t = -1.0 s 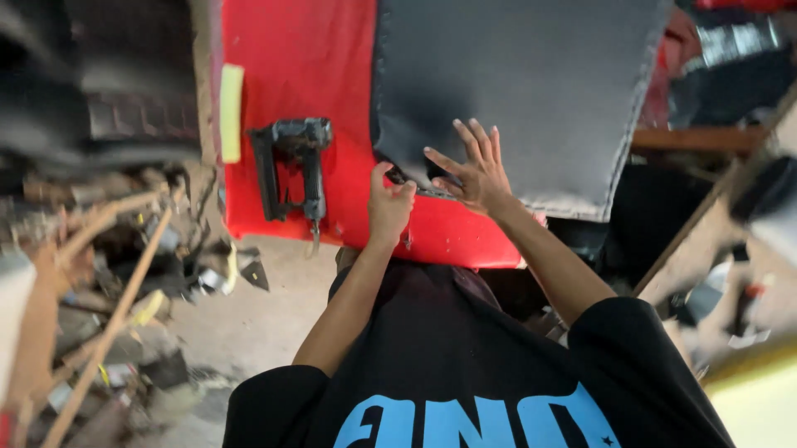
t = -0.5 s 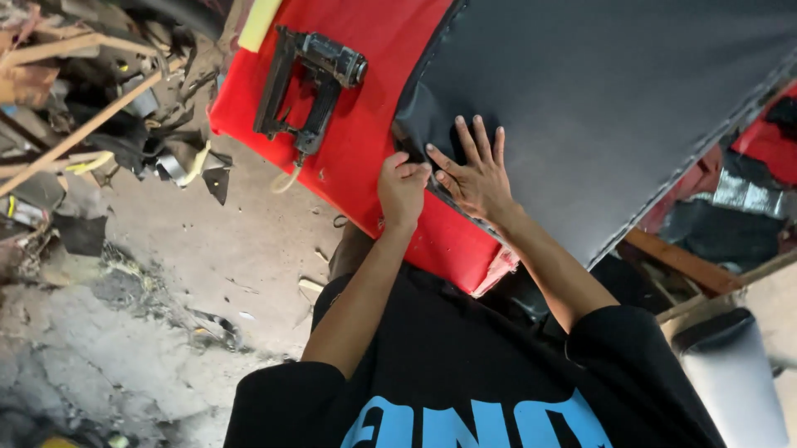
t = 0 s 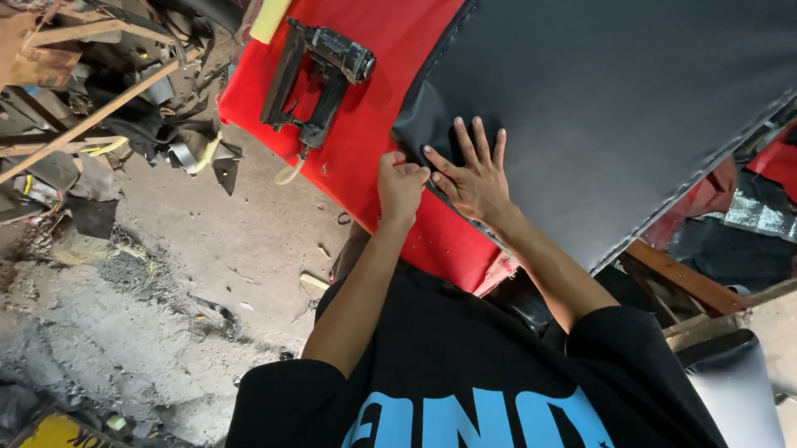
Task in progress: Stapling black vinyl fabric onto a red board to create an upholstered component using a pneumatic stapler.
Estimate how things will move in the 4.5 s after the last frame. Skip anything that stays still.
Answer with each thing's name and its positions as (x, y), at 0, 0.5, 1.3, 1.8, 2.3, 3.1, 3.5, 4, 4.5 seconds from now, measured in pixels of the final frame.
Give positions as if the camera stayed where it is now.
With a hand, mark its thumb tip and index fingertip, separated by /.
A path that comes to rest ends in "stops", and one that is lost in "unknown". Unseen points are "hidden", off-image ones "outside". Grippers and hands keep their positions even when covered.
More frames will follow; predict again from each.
black pneumatic stapler: (319, 80) (319, 80) (319, 80) (319, 80) (319, 80) (373, 215) (397, 209) (412, 218) (431, 234)
left hand: (428, 167)/(404, 154) (417, 156)/(405, 143) (424, 160)/(414, 159) (415, 160)/(403, 158) (363, 126)/(337, 110) (373, 247)/(366, 239) (396, 237)/(392, 225) (412, 247)/(412, 229) (429, 261)/(428, 236)
right hand: (433, 176)/(425, 149) (430, 178)/(421, 150) (434, 175)/(433, 137) (423, 175)/(413, 149) (422, 175)/(391, 154) (410, 162)/(398, 155) stops

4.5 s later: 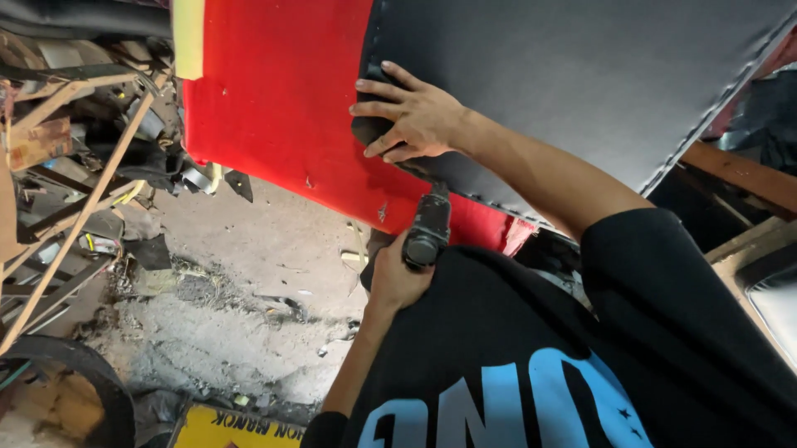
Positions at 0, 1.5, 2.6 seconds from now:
black pneumatic stapler: (427, 228) (530, 322) (440, 328)
left hand: (430, 261)/(424, 232) (527, 309)/(521, 303) (305, 252)/(305, 232)
right hand: (387, 160)/(366, 154) (542, 405)/(510, 357) (468, 357)/(445, 350)

